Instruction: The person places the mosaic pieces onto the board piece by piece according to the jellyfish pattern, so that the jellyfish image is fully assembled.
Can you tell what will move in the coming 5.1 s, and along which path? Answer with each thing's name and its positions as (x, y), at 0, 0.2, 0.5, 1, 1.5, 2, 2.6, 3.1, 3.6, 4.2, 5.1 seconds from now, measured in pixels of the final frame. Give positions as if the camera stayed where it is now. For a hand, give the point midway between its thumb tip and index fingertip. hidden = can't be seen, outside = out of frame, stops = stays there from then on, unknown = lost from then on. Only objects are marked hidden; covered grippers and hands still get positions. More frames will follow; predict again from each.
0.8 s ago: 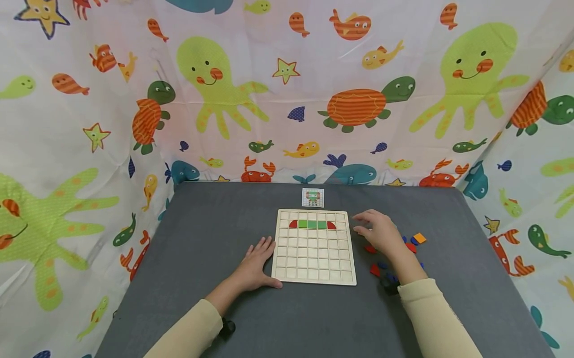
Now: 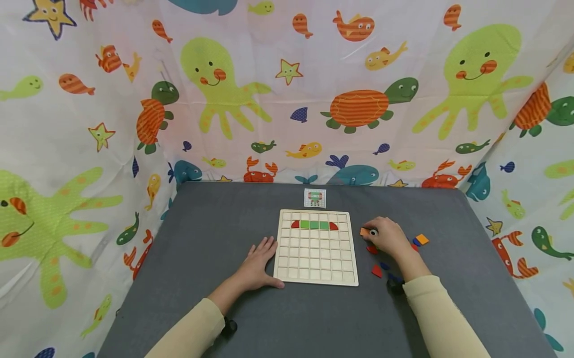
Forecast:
orange square tile: (364, 232) (364, 231) (357, 227) (345, 229) (335, 233) stops
right hand: (364, 230) (363, 230) (357, 226) (346, 228) (336, 232) (334, 235) (338, 231) (355, 230) (353, 230) (340, 228) (354, 227)

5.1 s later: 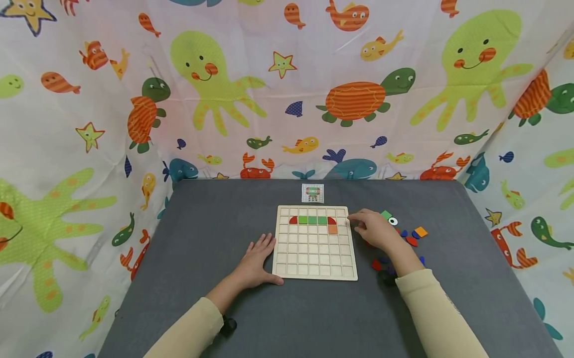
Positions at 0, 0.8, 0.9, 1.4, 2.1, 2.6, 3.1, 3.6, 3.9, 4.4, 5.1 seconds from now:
red quarter-circle tile: hidden (370, 243) (370, 243) (369, 241) (371, 243) (372, 245) (367, 245) (366, 246) (365, 244) (360, 240) (335, 235)
right hand: (352, 223) (373, 234) (370, 238) (369, 242) (368, 240) (373, 243) (367, 247) (364, 247) (365, 246) (357, 242) (336, 236)

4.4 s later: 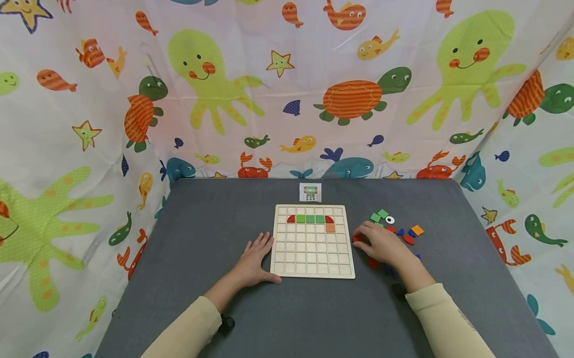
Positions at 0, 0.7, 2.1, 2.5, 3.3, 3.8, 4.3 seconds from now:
red quarter-circle tile: (357, 239) (333, 234) stops
light green square tile: (376, 236) (376, 236) (376, 236) (376, 236) (375, 239) (357, 231) (332, 232)
right hand: (354, 240) (333, 235) (363, 232) (379, 237) (375, 240) (356, 233) (333, 234)

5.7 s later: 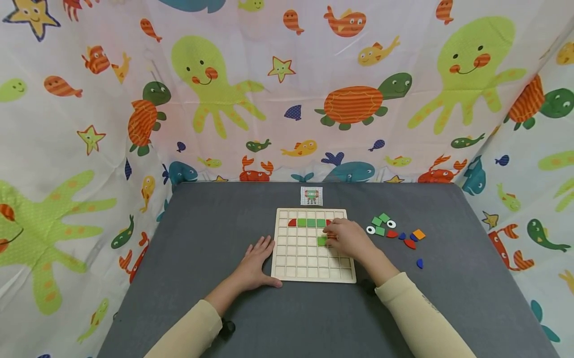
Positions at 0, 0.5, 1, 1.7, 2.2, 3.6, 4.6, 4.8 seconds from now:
green square tile: (379, 231) (379, 231) (379, 231) (379, 231) (363, 227) (312, 239) stops
right hand: (326, 237) (354, 231) (380, 230) (380, 231) (364, 228) (313, 240) (327, 230) (339, 223)

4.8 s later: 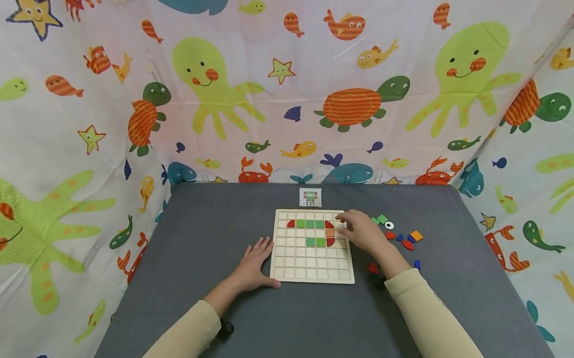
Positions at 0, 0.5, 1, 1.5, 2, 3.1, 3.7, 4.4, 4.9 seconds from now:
green square tile: (382, 219) (382, 218) (382, 218) (382, 219) (372, 214) (328, 222) (305, 234) (302, 240) (300, 240)
right hand: (338, 224) (366, 216) (380, 218) (381, 218) (372, 215) (327, 224) (306, 235) (302, 241) (301, 239)

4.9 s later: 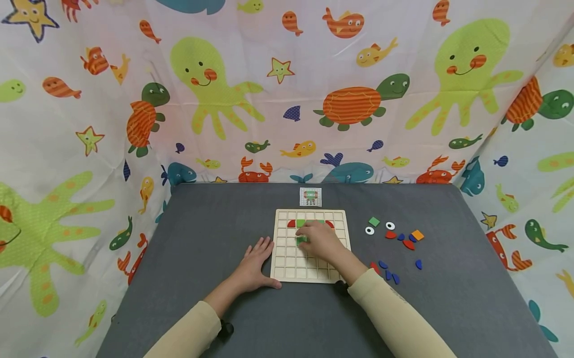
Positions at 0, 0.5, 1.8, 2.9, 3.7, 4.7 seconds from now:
red quarter-circle tile: (391, 235) (391, 235) (391, 235) (388, 235) (370, 229) (317, 233)
right hand: (301, 239) (321, 236) (389, 235) (388, 234) (369, 230) (318, 235)

